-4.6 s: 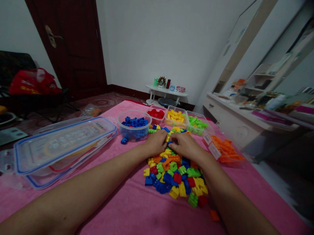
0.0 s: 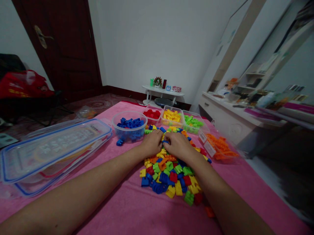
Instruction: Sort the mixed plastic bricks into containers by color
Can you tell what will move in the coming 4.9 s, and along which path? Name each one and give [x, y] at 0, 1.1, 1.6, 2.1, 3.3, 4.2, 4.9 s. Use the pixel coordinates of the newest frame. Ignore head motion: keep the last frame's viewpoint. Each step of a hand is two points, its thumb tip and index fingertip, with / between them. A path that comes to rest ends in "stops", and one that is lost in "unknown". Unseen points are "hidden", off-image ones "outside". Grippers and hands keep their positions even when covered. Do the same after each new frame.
left hand: [162, 143]/[165, 138] [162, 143]/[166, 138] [161, 143]/[166, 137] [161, 143]/[165, 138] [158, 141]/[170, 138] [176, 129]/[172, 136] [149, 142]/[153, 140]
right hand: [166, 143]/[166, 142] [165, 143]/[163, 139] [165, 143]/[163, 139] [165, 143]/[163, 139] [165, 146]/[164, 143] [167, 148]/[164, 145] [163, 148]/[157, 147]

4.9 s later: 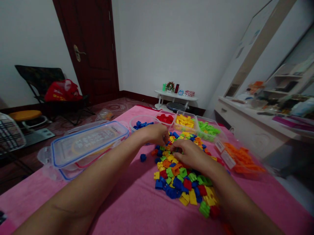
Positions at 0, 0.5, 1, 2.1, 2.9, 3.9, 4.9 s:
left hand: [163, 146]/[167, 144] [163, 151]/[167, 149] [183, 126]/[187, 134] [161, 110]/[162, 111] [177, 134]/[179, 135] [183, 138]/[182, 139] [183, 137]/[183, 139]
right hand: [177, 154]/[171, 152] [180, 154]/[178, 152] [181, 135]/[180, 129] [129, 155]/[129, 150] [185, 140]/[180, 137] [188, 141]/[186, 138] [186, 135]/[183, 133]

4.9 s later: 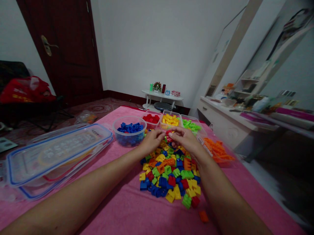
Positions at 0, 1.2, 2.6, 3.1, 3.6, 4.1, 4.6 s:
pile of mixed plastic bricks: [169, 172] [169, 167] [159, 161] [163, 158] [161, 159] [159, 156] [158, 156]
round blue piece: hidden hidden [148, 206] [132, 178] stops
left hand: [167, 135]/[167, 138] [168, 148]/[169, 147] [164, 128]/[168, 135] [163, 124]/[168, 130] [161, 119]/[165, 127] [158, 116]/[160, 122] [161, 131]/[163, 132]
right hand: [168, 134]/[167, 132] [186, 160]/[185, 145] [152, 206]/[147, 174] [173, 140]/[174, 130] [177, 140]/[178, 135] [109, 203]/[109, 197] [153, 153]/[154, 156]

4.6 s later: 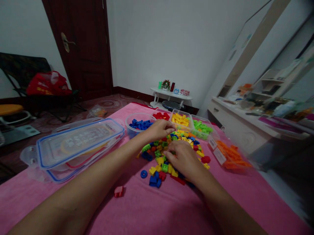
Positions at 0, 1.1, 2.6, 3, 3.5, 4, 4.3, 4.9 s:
pile of mixed plastic bricks: [173, 155] [182, 162] stops
red brick: [119, 191] [134, 172] [196, 147] [197, 139] [187, 136] [179, 140] [178, 141] [176, 142]
left hand: [174, 130]/[176, 131] [174, 130]/[176, 131] [181, 138]/[176, 142] [180, 130]/[183, 138] [186, 128]/[189, 140] [186, 136]/[186, 138] [185, 136]/[185, 138] [186, 139]/[185, 139]
right hand: [165, 151]/[166, 155] [136, 184]/[129, 178] [193, 155]/[191, 151] [196, 143]/[193, 139] [182, 138]/[181, 132] [183, 137]/[183, 128] [185, 137]/[183, 132] [184, 138]/[182, 136]

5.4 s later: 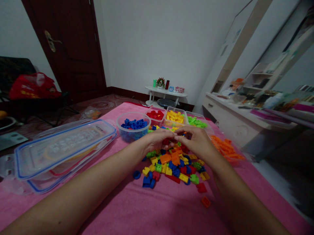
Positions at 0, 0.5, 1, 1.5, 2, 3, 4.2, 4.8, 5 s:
left hand: [179, 136]/[178, 137] [180, 137]/[178, 138] [179, 137]/[177, 139] [180, 137]/[177, 139] [178, 138]/[177, 140] [177, 139]/[176, 141] [178, 141]/[175, 142] stops
right hand: [177, 137]/[174, 135] [176, 138]/[173, 135] [177, 138]/[174, 120] [176, 137]/[171, 134] [175, 138]/[171, 135] [175, 139]/[170, 136] stops

